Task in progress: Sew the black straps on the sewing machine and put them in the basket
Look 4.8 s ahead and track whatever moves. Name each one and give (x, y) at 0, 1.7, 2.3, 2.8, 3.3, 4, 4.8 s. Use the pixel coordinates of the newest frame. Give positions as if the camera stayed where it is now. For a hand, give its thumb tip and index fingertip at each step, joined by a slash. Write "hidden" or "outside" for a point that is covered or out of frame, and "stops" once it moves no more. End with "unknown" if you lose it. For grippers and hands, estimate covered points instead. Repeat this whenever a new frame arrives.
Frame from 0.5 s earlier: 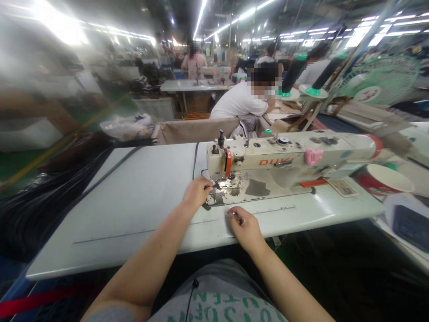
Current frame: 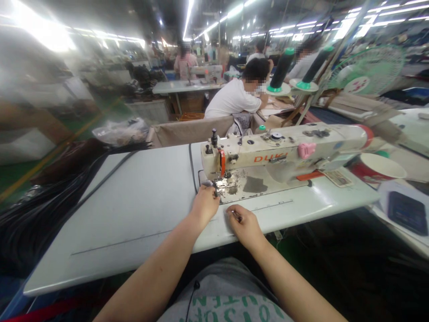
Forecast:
black strap: (192, 166) (221, 218) (222, 217) (221, 217) (223, 224) (223, 226) (228, 226)
black strap: hidden outside (397, 278) outside (407, 272) outside (293, 227)
small thread snips: (235, 216) outside (340, 277) (424, 290) (364, 272) (395, 270) (289, 243)
left hand: (217, 196)/(216, 194) (221, 211)/(221, 208) (224, 211)/(222, 206) (224, 211)/(222, 205) (223, 211)/(221, 207) (221, 210)/(221, 204) (219, 208)/(223, 202)
right hand: (230, 213)/(226, 214) (408, 257)/(407, 260) (332, 263)/(330, 268) (405, 261)/(392, 260) (348, 255)/(343, 256) (373, 244)/(361, 244) (275, 233)/(272, 227)

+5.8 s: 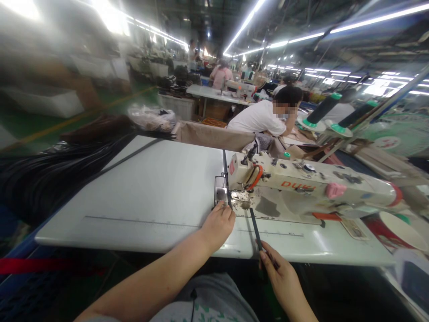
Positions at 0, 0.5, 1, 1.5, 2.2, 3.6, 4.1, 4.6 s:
black strap: (227, 177) (226, 164) (227, 158) hidden hidden (193, 173) (186, 176) (177, 173)
black strap: (256, 231) (253, 231) (250, 228) (234, 214) (232, 209) (234, 205) (234, 205) (231, 204)
small thread snips: (271, 259) (267, 259) (261, 254) (240, 231) (238, 226) (213, 212) (210, 213) hidden
left hand: (231, 217)/(233, 214) (227, 209)/(232, 206) (224, 205)/(228, 200) (229, 185)/(230, 174) (227, 181)/(231, 176) (199, 200)/(195, 198) (190, 212)/(187, 210) (163, 200)/(162, 197)
right hand: (261, 251)/(256, 241) (257, 251)/(252, 242) (253, 246)/(248, 237) (237, 231)/(233, 218) (236, 225)/(232, 215) (214, 203)/(208, 215) (207, 206)/(207, 215) (234, 230)/(232, 213)

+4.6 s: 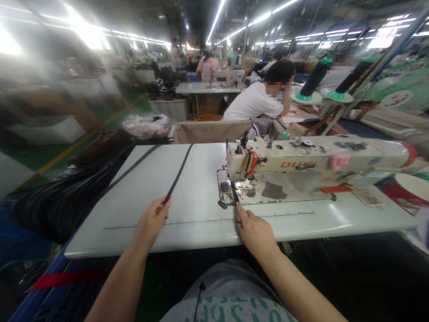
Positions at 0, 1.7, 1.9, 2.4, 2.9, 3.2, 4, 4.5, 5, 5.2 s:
black strap: (235, 194) (235, 193) (235, 193) (236, 198) (236, 198) (235, 195) (230, 177) (228, 175) stops
small thread snips: hidden hidden hidden (240, 223) (241, 223) (242, 223) (251, 222) stops
right hand: (243, 219)/(239, 203) (241, 216)/(238, 202) (241, 217)/(238, 203) (242, 220)/(240, 204) (242, 221)/(240, 203) (242, 218)/(240, 203) (248, 218)/(242, 213) stops

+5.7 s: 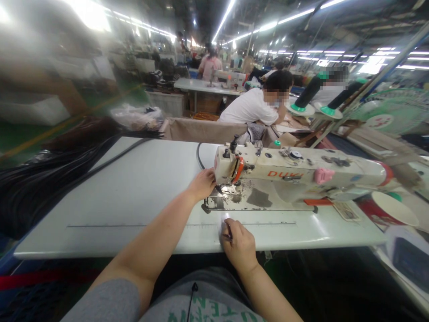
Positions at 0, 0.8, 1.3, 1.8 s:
black strap: (198, 157) (194, 159) (195, 166) (197, 174)
left hand: (217, 181)/(219, 178) (213, 188)/(214, 189) (215, 197)/(216, 197) (224, 208)/(221, 199)

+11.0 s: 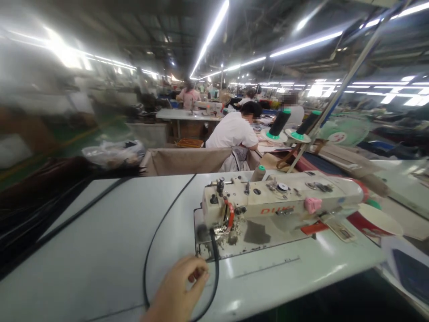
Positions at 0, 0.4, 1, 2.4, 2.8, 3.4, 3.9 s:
black strap: (147, 259) (150, 308) outside outside (225, 308) (230, 308) (218, 290)
left hand: (204, 272)/(206, 275) (205, 312)/(210, 303) outside unknown

